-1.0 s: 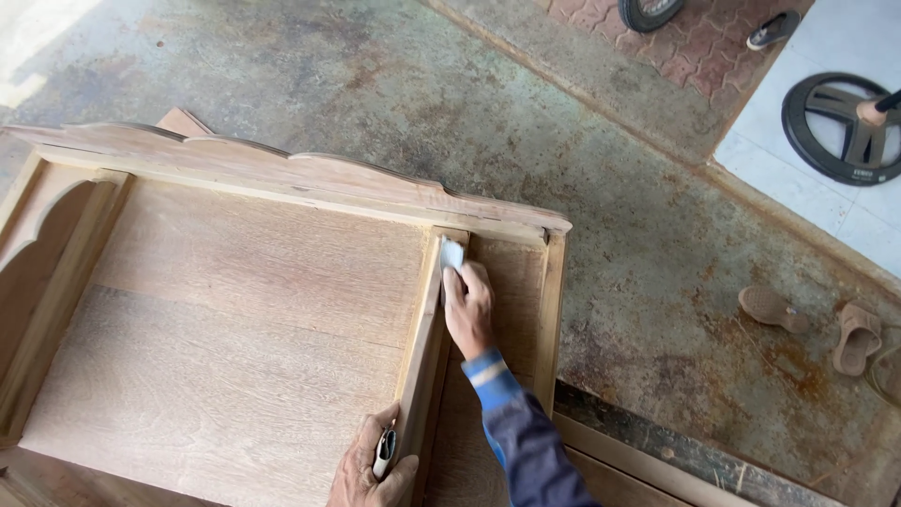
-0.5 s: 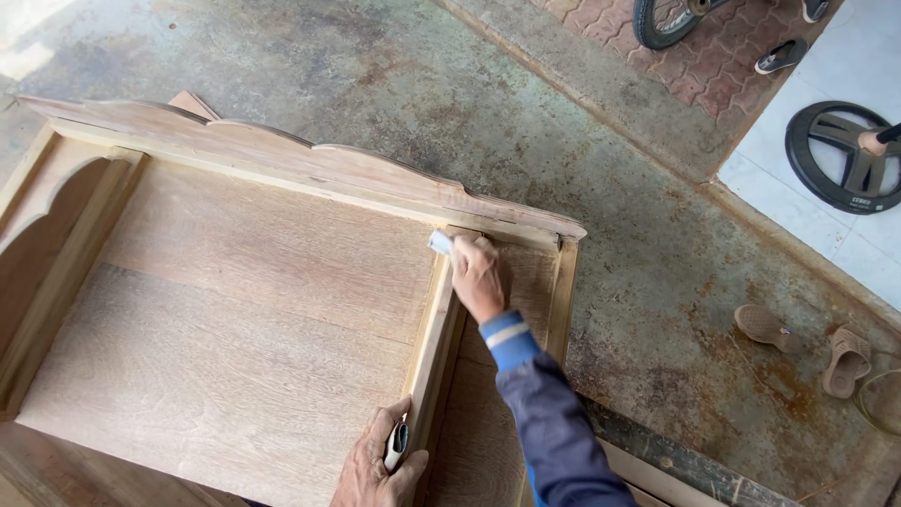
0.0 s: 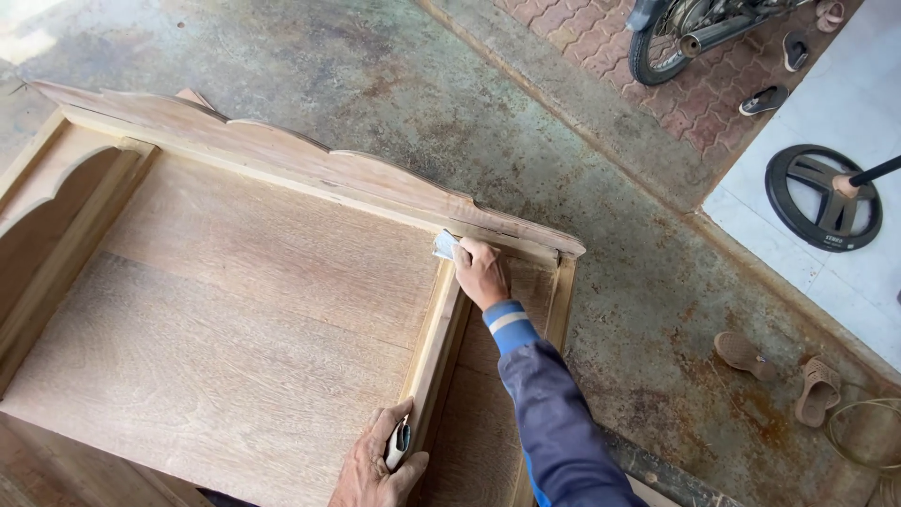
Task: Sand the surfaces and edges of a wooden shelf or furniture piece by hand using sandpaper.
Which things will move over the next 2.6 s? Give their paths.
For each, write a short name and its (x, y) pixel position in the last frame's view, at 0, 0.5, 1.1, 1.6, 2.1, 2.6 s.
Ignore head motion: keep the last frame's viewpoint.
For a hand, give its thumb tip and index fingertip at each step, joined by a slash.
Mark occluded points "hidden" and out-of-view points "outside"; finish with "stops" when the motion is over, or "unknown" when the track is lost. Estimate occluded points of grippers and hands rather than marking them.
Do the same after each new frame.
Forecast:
folded pale blue sandpaper: (446, 245) (451, 241) (431, 296) (442, 252) (411, 340) (418, 340)
folded white and black sandpaper: (398, 444) (399, 445) (401, 440) (397, 435) (399, 433) (382, 479)
left hand: (423, 460)/(411, 396) (426, 462)/(411, 401) (426, 458)/(411, 398) (424, 451)/(408, 401) (424, 452)/(409, 401) outside/(402, 446)
right hand: (461, 244)/(466, 264) (461, 244)/(463, 260) (444, 294)/(449, 308) (455, 251)/(458, 269) (427, 336)/(436, 355) (436, 337)/(443, 360)

